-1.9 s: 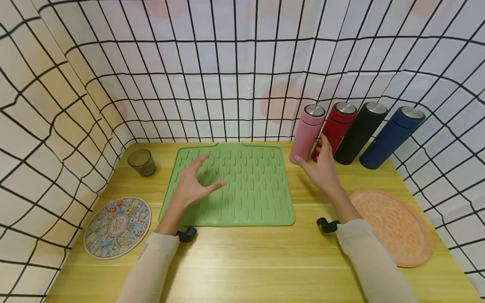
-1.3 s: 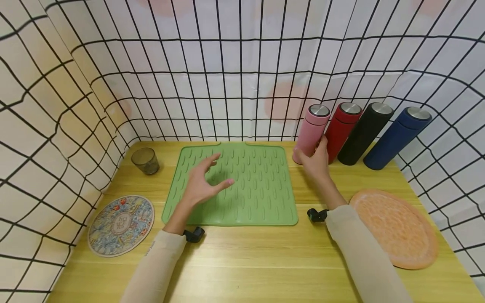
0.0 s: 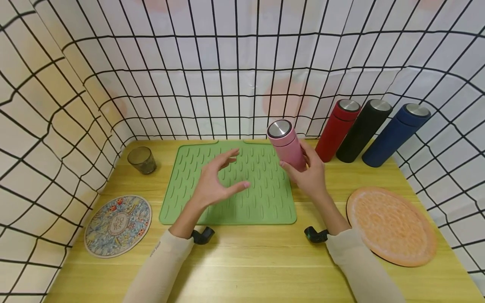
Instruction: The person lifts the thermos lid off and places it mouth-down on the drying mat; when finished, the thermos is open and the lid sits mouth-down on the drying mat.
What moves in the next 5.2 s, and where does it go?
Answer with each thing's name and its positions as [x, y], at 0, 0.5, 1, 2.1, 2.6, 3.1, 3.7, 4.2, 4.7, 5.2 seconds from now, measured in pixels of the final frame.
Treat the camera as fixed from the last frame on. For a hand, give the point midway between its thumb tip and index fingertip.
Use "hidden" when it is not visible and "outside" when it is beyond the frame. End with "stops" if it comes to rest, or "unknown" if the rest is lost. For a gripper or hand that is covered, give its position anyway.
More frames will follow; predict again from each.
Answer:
pink thermos body: [290, 156] [274, 173] [270, 195] [276, 178] [275, 187] [274, 181] stops
pink steel-topped lid: [280, 131] [257, 157] [246, 176] [245, 165] [246, 172] stops
left hand: [248, 165] [252, 163] [259, 170] [252, 162] [251, 171] [252, 167] [253, 164] [249, 166] stops
right hand: [292, 151] [274, 172] [266, 190] [269, 177] [268, 187] [267, 182] [266, 178] stops

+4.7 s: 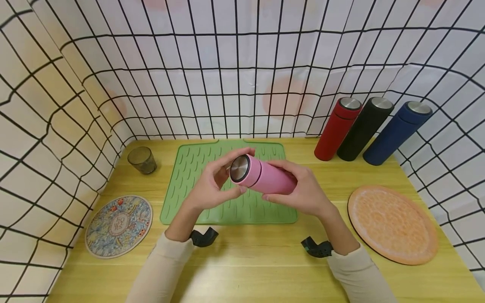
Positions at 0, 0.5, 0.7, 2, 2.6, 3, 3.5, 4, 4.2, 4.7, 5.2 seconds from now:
pink thermos body: [277, 179] [277, 179] [277, 178] [278, 176] [283, 165] [303, 154] [309, 138] [306, 130] stops
pink steel-topped lid: [245, 170] [245, 170] [244, 167] [241, 163] [239, 158] [220, 154] [200, 150] [192, 152] [191, 152] [188, 157] [188, 159]
left hand: [251, 167] [250, 169] [250, 166] [247, 162] [242, 157] [226, 155] [206, 149] [199, 148] [197, 149] [194, 153] [195, 154]
right hand: [268, 179] [268, 177] [268, 177] [271, 176] [282, 165] [302, 148] [313, 130] [310, 121] [309, 120] [310, 123] [311, 125]

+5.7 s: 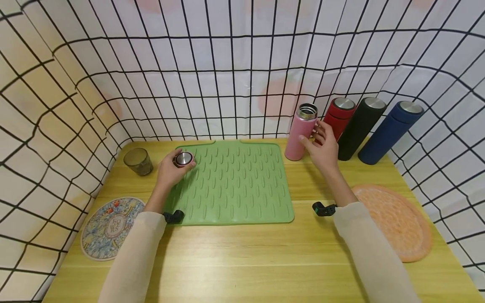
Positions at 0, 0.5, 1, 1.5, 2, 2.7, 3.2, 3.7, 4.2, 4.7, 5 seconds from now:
red thermos body: [336, 122] [336, 122] [336, 122] [336, 122] [328, 132] [328, 133] [327, 143] [313, 158] [290, 172] [275, 179] [266, 181]
red steel-topped lid: [343, 108] [343, 108] [343, 108] [343, 108] [343, 108] [342, 109] [338, 118] [320, 130] [289, 143] [265, 152] [249, 160]
left hand: [191, 155] [194, 155] [201, 157] [208, 157] [218, 157] [228, 159] [232, 159] [239, 161] [248, 161] [254, 160] [255, 160]
right hand: [312, 128] [322, 131] [337, 131] [338, 129] [335, 126] [334, 126] [331, 135] [317, 149] [292, 162] [275, 171] [264, 176]

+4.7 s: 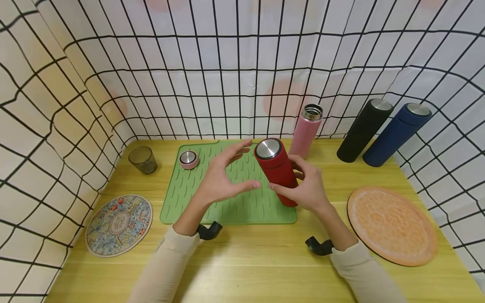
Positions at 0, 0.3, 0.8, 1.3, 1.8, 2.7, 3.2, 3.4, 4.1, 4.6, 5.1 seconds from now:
red thermos body: [282, 178] [273, 181] [272, 186] [273, 184] [271, 173] [273, 177] [271, 174] [272, 174] [277, 177] stops
red steel-topped lid: [270, 152] [254, 159] [245, 164] [246, 163] [244, 159] [243, 164] [242, 160] [241, 161] [247, 166] stops
right hand: [279, 171] [268, 176] [264, 180] [264, 181] [264, 174] [265, 176] [264, 174] [264, 173] [267, 176] stops

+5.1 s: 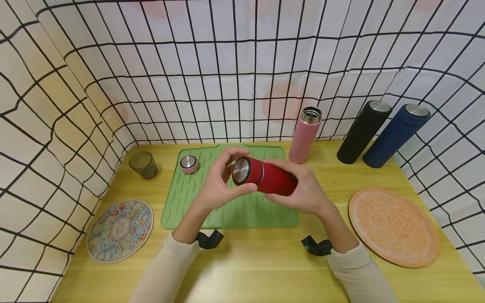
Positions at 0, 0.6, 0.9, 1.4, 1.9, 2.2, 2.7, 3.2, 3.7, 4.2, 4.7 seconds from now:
red thermos body: [278, 179] [279, 178] [281, 179] [281, 179] [280, 175] [284, 167] [322, 155] [337, 142] [334, 134] [330, 134] [329, 135]
red steel-topped lid: [246, 171] [247, 168] [248, 169] [248, 169] [245, 164] [239, 158] [223, 149] [217, 150] [216, 155] [216, 160] [217, 163]
left hand: [254, 167] [253, 166] [254, 168] [254, 168] [250, 161] [243, 156] [228, 149] [220, 148] [220, 153] [221, 158] [221, 159]
right hand: [268, 178] [269, 177] [270, 178] [269, 179] [272, 175] [280, 168] [323, 144] [342, 130] [340, 123] [337, 121] [335, 123]

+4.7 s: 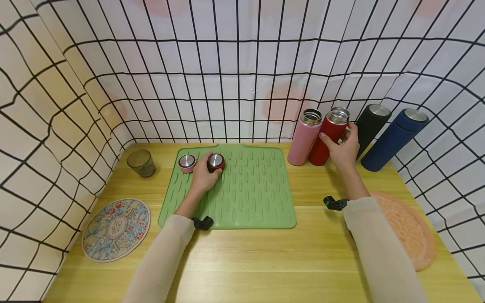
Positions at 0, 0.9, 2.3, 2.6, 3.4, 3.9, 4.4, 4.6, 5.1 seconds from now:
black thermos with lid: [370, 127] [370, 127] [370, 127] [370, 127] [366, 135] [364, 140] [359, 150] [349, 155] [312, 163]
left hand: [221, 159] [221, 158] [233, 159] [236, 160] [248, 165] [253, 167] [259, 167] [261, 167] [267, 165]
right hand: [335, 125] [341, 131] [371, 136] [369, 137] [363, 133] [361, 137] [352, 145] [339, 149] [303, 163]

